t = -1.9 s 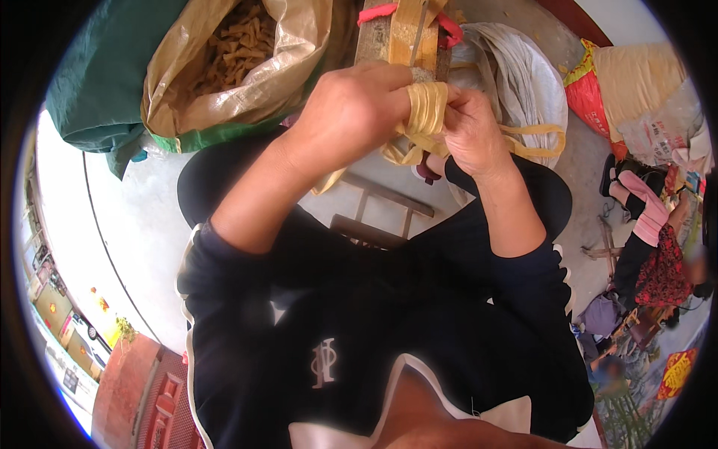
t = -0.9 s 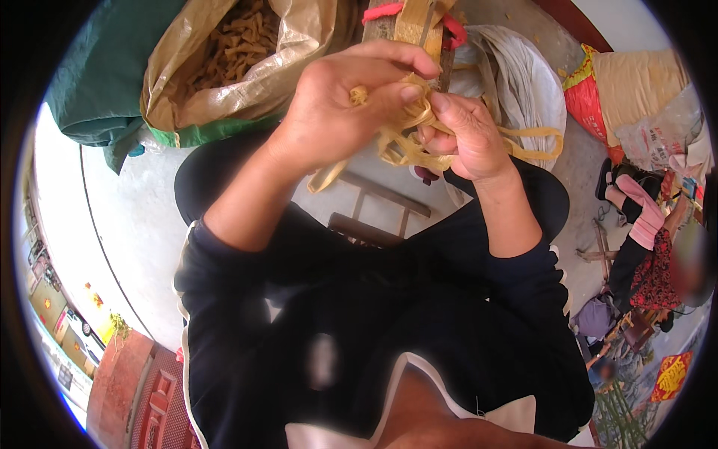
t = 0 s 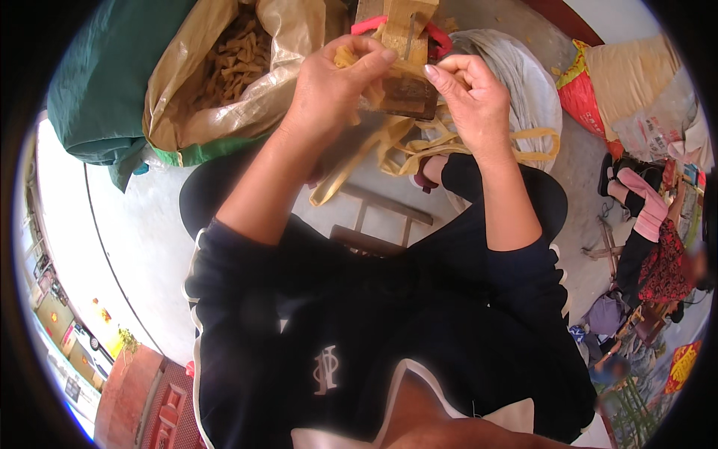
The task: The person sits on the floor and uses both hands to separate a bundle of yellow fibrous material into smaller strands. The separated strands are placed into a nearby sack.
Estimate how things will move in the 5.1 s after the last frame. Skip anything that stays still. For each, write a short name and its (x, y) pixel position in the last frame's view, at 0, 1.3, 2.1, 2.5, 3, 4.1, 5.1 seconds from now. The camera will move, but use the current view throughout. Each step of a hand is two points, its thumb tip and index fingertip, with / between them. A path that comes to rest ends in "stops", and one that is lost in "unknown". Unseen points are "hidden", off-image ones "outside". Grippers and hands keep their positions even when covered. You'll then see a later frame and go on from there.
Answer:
long yellow fibrous strip: (406, 70) (455, 156) (400, 111) (405, 96) (403, 91) (396, 111) (407, 105)
left hand: (389, 57)/(383, 62) (458, 210)/(465, 206) (390, 109)/(399, 102) (369, 67)/(374, 64) (378, 68)/(375, 72) (423, 126)/(427, 110) (365, 63)/(378, 60)
right hand: (427, 69)/(439, 71) (480, 78)/(477, 82) (408, 105)/(407, 104) (438, 89)/(414, 111) (431, 86)/(433, 93) (407, 92)/(401, 96) (433, 96)/(421, 142)

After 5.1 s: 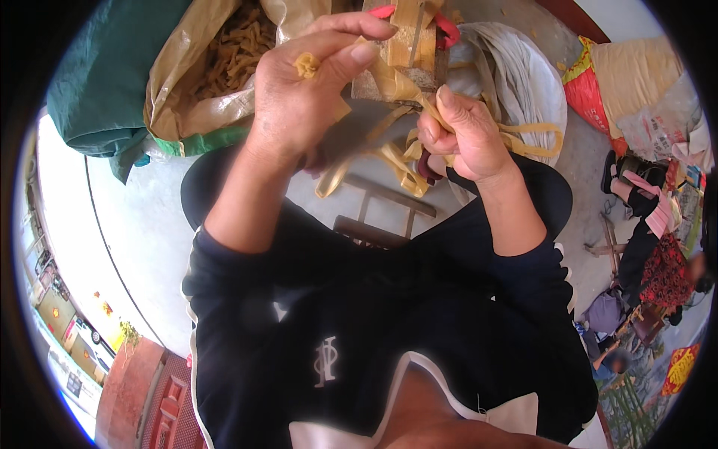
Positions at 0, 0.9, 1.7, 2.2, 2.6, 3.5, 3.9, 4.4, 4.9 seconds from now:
long yellow fibrous strip: (415, 94) (410, 51) (389, 94) (397, 86) (413, 96) (403, 79) (414, 71) (421, 66) (414, 72)
left hand: (374, 51)/(386, 48) (369, 35)/(366, 37) (418, 121)/(421, 83) (389, 97)/(410, 80) (389, 71)/(394, 72) (375, 46)/(377, 52) (380, 47)/(395, 53) (391, 54)/(389, 51) (396, 45)/(396, 57)
right hand: (442, 86)/(428, 131) (428, 51)/(444, 53) (406, 81)/(400, 90) (427, 78)/(411, 86) (432, 85)/(420, 129) (436, 84)/(437, 123) (448, 77)/(454, 119) (438, 67)/(441, 78) (420, 75)/(435, 75)

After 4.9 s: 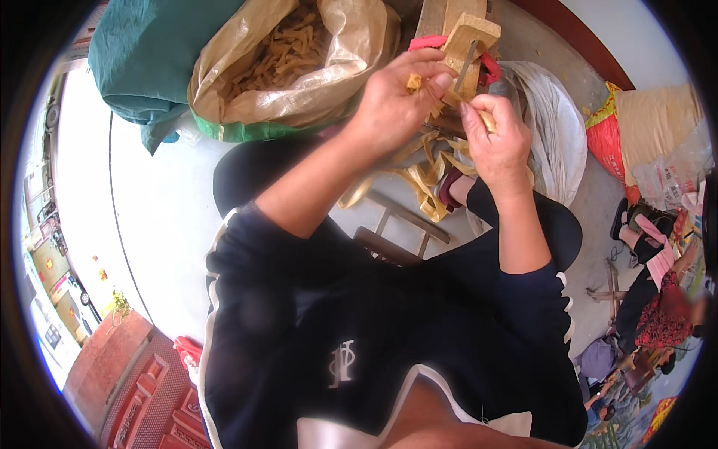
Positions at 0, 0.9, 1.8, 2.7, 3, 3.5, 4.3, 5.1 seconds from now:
long yellow fibrous strip: (458, 102) (468, 138) (448, 112) (470, 92) (464, 114) (455, 84) (455, 153) (443, 139)
left hand: (447, 75)/(443, 85) (449, 145)/(454, 130) (431, 70)/(434, 78) (408, 63)/(418, 42) (453, 104)/(448, 92) (441, 75)/(433, 75) (476, 194)/(483, 176) (437, 131)/(448, 122)
right hand: (462, 106)/(476, 108) (459, 134)/(452, 133) (486, 119)/(466, 157) (492, 98)/(489, 104) (485, 115)/(478, 124) (474, 87)/(484, 90) (489, 104)/(485, 106) (446, 131)/(451, 138)

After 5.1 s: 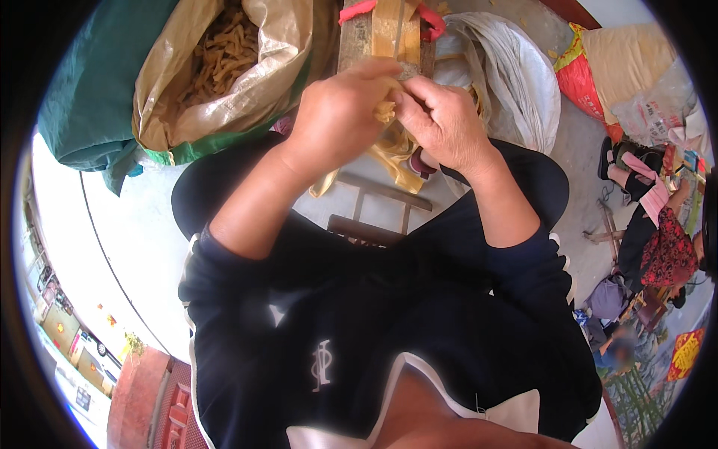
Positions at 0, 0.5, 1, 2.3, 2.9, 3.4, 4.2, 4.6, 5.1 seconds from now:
long yellow fibrous strip: (390, 108) (390, 71) (405, 47) (422, 112) (392, 94) (396, 78) (399, 45) (419, 141) (395, 111)
left hand: (382, 101)/(393, 88) (394, 72)/(386, 65) (381, 41)/(374, 43) (407, 127)/(411, 107) (378, 94)/(388, 80) (358, 47)/(361, 40) (357, 37)/(347, 47) (424, 131)/(413, 151) (400, 119)/(408, 93)
right hand: (390, 98)/(401, 104) (416, 71)/(399, 103) (424, 49)/(435, 53) (414, 99)/(409, 99) (397, 91)/(401, 91) (430, 72)/(423, 117) (415, 46)/(433, 45) (402, 81)/(407, 75) (395, 106)/(380, 102)

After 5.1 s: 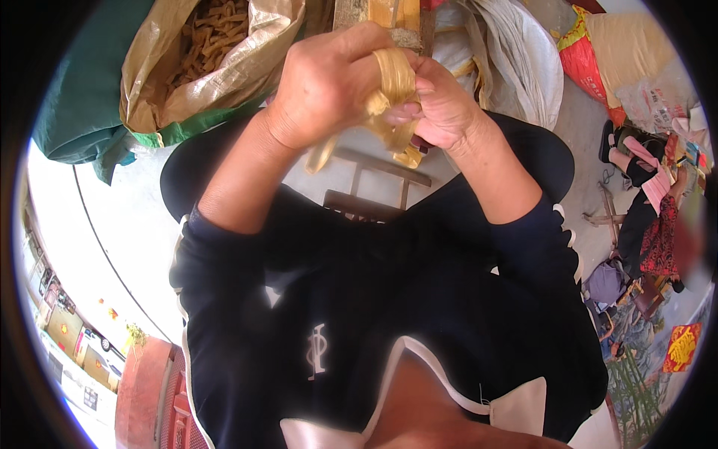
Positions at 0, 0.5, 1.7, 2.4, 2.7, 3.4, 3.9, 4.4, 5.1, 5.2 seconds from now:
long yellow fibrous strip: (394, 76) (388, 74) (391, 15) (395, 57) (397, 63) (378, 41) (392, 39) (418, 8) (407, 56) (403, 58)
left hand: (399, 85)/(407, 58) (372, 69)/(390, 57) (347, 0)/(343, 4) (409, 79)/(425, 64) (392, 66)/(413, 39) (340, 5)/(355, 4) (366, 23)/(368, 21) outside/(337, 9) (406, 70)/(410, 59) (377, 71)/(405, 48)
right hand: (393, 71)/(377, 67) (389, 67)/(399, 69) (415, 11)/(432, 15) (405, 46)/(400, 49) (409, 50)/(392, 48) (423, 43)/(408, 90) (413, 42)/(414, 55) (421, 17)/(432, 18) (401, 33)/(403, 48) (399, 45)/(387, 59)

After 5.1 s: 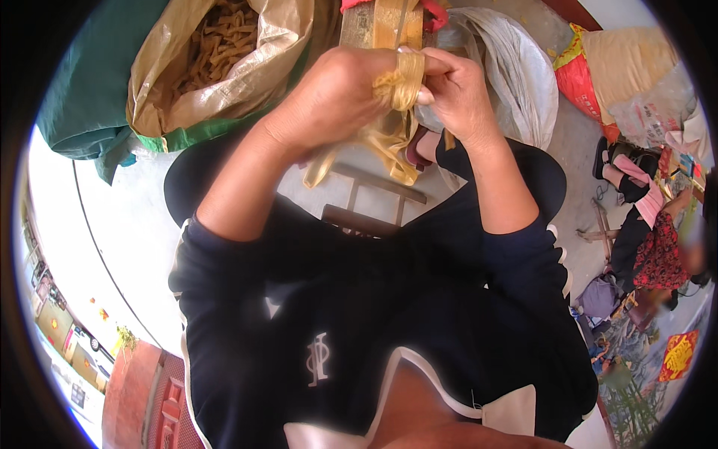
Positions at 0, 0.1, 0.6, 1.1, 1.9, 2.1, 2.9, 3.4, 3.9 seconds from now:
long yellow fibrous strip: (407, 79) (404, 80) (405, 69) (393, 75) (463, 71) (462, 86) (396, 92) (400, 97) (393, 76)
left hand: (406, 93)/(410, 82) (378, 92)/(406, 71) (389, 81)/(408, 62) (365, 42)/(382, 39) (429, 109)/(422, 120) (442, 131)/(443, 145) (408, 97)/(399, 107) (401, 113)/(425, 90) (398, 86)/(409, 62)
right hand: (403, 56)/(404, 70) (400, 67)/(388, 80) (427, 59)/(416, 62) (413, 69)/(399, 108) (489, 41)/(467, 55) (497, 41)/(474, 39) (394, 99)/(419, 95) (400, 78)/(412, 100) (428, 63)/(415, 63)

